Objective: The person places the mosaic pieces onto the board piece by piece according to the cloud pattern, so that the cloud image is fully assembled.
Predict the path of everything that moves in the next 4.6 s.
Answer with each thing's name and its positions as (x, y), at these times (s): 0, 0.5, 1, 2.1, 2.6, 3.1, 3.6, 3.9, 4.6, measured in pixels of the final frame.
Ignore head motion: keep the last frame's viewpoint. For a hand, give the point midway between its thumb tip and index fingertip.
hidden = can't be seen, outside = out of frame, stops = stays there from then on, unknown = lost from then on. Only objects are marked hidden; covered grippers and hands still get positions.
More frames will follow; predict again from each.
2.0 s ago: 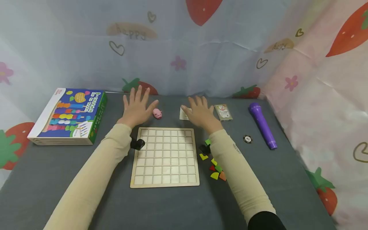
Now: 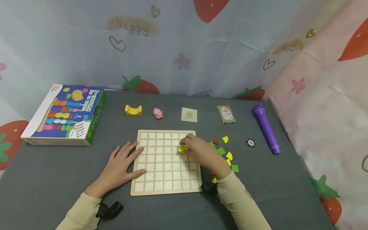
yellow quarter-circle tile: (182, 149) (161, 142) stops
yellow quarter-circle tile: (225, 139) (225, 139) (225, 139) hidden (225, 138) (225, 139) (224, 138) (216, 135) (181, 139)
right hand: (180, 147) (160, 140) (159, 141) (209, 130) (221, 137) (221, 137) (219, 136) (211, 134) (179, 138)

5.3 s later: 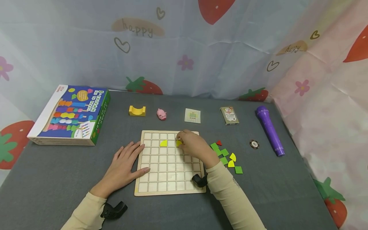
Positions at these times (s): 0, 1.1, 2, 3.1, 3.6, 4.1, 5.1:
orange square tile: (228, 184) (228, 184) (228, 184) (227, 175) (207, 159) (183, 148) (172, 142)
right hand: (177, 141) (176, 142) (222, 172) (222, 174) (204, 160) (181, 149) (171, 143)

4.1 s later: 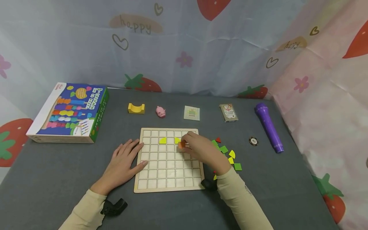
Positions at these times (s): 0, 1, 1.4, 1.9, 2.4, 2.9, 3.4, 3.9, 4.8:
orange square tile: (182, 145) (171, 140) stops
yellow quarter-circle tile: (232, 154) (232, 154) (232, 154) (232, 154) (232, 154) (231, 154) (232, 152) (231, 151) (207, 143)
right hand: (180, 146) (170, 140) (169, 140) (169, 140) (192, 137) (224, 150) (226, 149) (224, 149) (202, 144)

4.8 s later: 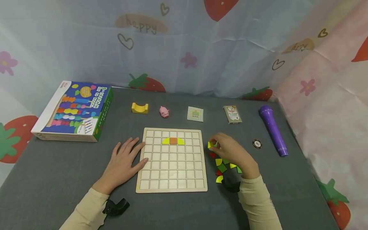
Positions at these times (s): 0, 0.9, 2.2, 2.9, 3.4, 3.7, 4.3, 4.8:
yellow quarter-circle tile: (210, 145) (189, 148) stops
yellow quarter-circle tile: (233, 165) (233, 165) (233, 165) (234, 163) (233, 161) (227, 156) (207, 156) (193, 156)
right hand: (205, 145) (186, 148) (224, 151) (227, 161) (224, 159) (219, 155) (203, 153) (191, 153)

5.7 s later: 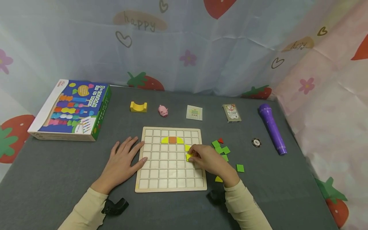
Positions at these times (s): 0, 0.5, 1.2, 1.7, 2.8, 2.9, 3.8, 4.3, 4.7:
green square tile: (240, 168) (240, 168) (240, 168) hidden (223, 154) (223, 154) (204, 148) (185, 147) (181, 148)
right hand: (187, 155) (186, 153) (189, 153) (228, 159) (218, 153) (218, 153) (200, 147) (184, 146) (180, 147)

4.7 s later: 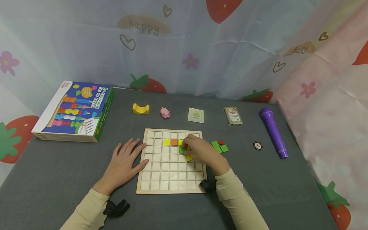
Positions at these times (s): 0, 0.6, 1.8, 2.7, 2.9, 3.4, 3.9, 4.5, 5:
green square tile: (224, 148) (224, 148) (224, 149) (225, 151) (227, 150) (211, 147) (186, 148) (175, 150) (174, 150)
right hand: (181, 149) (180, 149) (220, 146) (221, 149) (221, 148) (207, 147) (185, 147) (174, 149) (173, 149)

